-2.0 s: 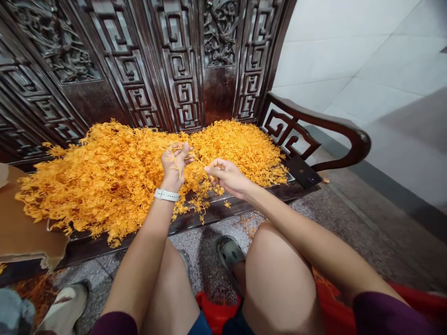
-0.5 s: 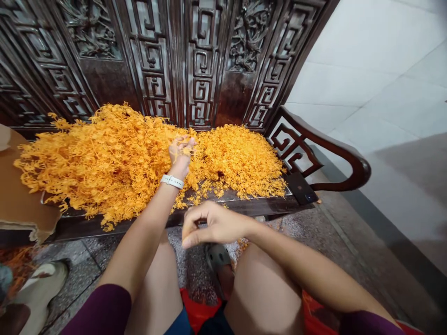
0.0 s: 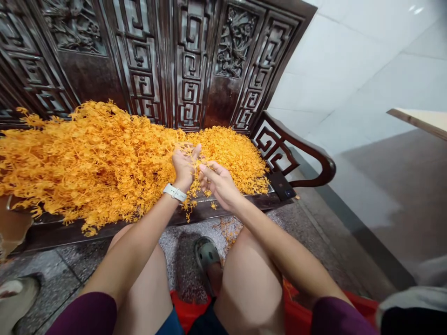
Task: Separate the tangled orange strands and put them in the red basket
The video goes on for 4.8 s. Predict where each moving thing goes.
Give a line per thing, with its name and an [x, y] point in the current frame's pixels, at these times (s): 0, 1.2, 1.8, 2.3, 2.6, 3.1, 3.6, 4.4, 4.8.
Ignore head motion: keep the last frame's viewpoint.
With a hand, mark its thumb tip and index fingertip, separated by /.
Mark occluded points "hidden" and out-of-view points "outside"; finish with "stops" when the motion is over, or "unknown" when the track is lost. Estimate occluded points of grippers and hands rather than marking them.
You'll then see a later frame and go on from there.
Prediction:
orange plastic sprig: hidden hidden [207, 171] [209, 164] [209, 160] [203, 157] [190, 146] [210, 157] [204, 154]
left hand: [204, 145]/[192, 146] [202, 148]/[197, 150] [207, 175]/[198, 178] [207, 176]/[210, 169] [214, 161]/[212, 158] [205, 146]/[203, 149] [200, 141]/[193, 144] [217, 157]/[206, 157] [211, 156]/[201, 153]
right hand: [200, 166]/[203, 168] [212, 161]/[214, 161] [220, 152]/[218, 159] [208, 168]/[211, 166] [209, 166]/[212, 163] [204, 169]/[208, 162] [201, 182]/[202, 173] [211, 157]/[216, 155] [210, 158]/[213, 160]

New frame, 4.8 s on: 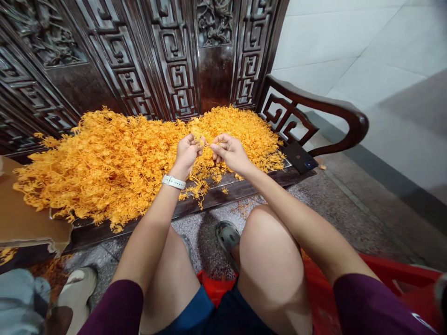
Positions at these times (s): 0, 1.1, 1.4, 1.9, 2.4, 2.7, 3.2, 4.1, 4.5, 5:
orange plastic sprig: [202, 140] [169, 138] [168, 134] [189, 139] [197, 143] [177, 132] [185, 140] [202, 149] [202, 146] [198, 145]
left hand: [210, 141]/[199, 141] [176, 135]/[168, 132] [173, 128]/[164, 131] [197, 133]/[194, 140] [206, 135]/[201, 149] [184, 122]/[185, 137] [188, 123]/[192, 138] [211, 146]/[201, 155] [211, 143]/[196, 152] [199, 128]/[194, 142]
right hand: [207, 144]/[213, 145] [189, 212]/[194, 214] [203, 151]/[200, 156] [209, 140]/[215, 143] [200, 146]/[209, 150] [191, 196]/[197, 194] [224, 134]/[227, 139] [201, 152]/[206, 158] [201, 154]/[209, 157] [199, 167]/[208, 168]

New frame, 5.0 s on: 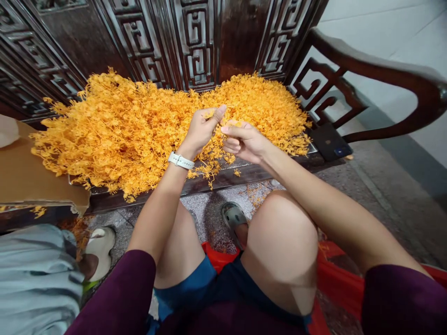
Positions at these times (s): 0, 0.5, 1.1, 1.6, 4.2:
orange plastic sprig: [218, 119] [216, 122] [215, 124] [184, 106] [218, 135]
right hand: [217, 144]/[227, 147] [232, 109]/[225, 121] [213, 128]/[222, 140] [204, 188]/[203, 186] [221, 151]/[229, 156]

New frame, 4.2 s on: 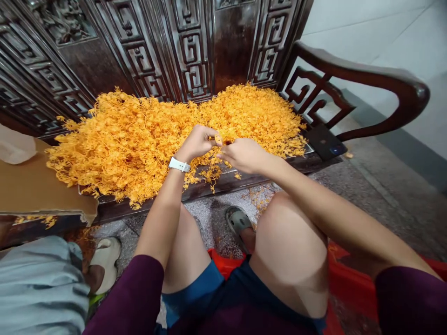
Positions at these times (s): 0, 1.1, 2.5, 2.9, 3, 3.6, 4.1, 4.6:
orange plastic sprig: [217, 140] [204, 153] [131, 139] [131, 139] [135, 140] [138, 136] [164, 141] [255, 187]
left hand: [219, 143]/[220, 148] [202, 154]/[202, 156] [91, 101]/[133, 106] [85, 110]/[127, 95] [94, 112]/[132, 98] [118, 111]/[160, 115] [151, 121]/[158, 127] [246, 160]/[253, 153]
right hand: [221, 155]/[229, 159] [205, 158]/[211, 151] unknown

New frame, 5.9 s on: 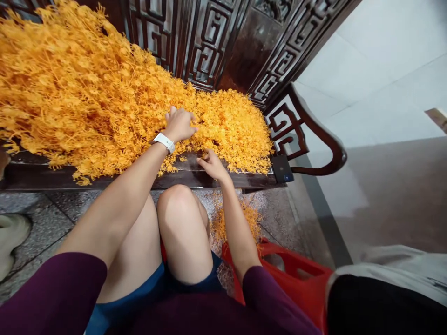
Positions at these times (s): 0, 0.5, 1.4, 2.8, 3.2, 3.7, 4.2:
branched orange plastic sprig: hidden [210, 101] [190, 82] [200, 77] [259, 131] [280, 144] [234, 146]
left hand: [200, 127]/[195, 124] [222, 92]/[217, 101] [195, 92]/[202, 95] [195, 87]/[202, 79] [224, 140]/[230, 127] [257, 153]/[251, 156] [252, 132]/[242, 138]
right hand: [196, 158]/[200, 152] [199, 149]/[200, 147] [198, 124]/[197, 120] [244, 130]/[241, 135] [299, 136]/[291, 135] [317, 144]/[300, 132] [247, 141]/[247, 138]

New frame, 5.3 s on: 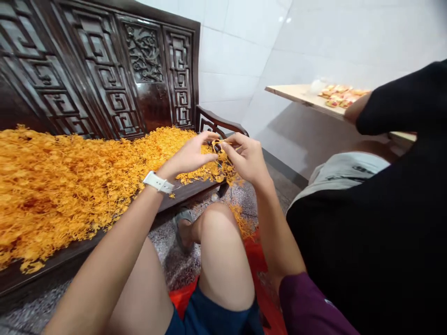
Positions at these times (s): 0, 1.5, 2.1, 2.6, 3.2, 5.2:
branched orange plastic sprig: [221, 158] [172, 172] [161, 169] [155, 163] [160, 174] [157, 176]
left hand: [215, 156]/[222, 142] [168, 166]/[175, 166] [156, 161]/[162, 160] [140, 162]/[141, 152] [161, 169]/[163, 166] [151, 164]/[148, 166]
right hand: [223, 144]/[222, 149] [182, 157]/[186, 169] [169, 216]/[188, 221] [176, 148]/[162, 155] [171, 154]/[173, 159] [171, 154]/[173, 169]

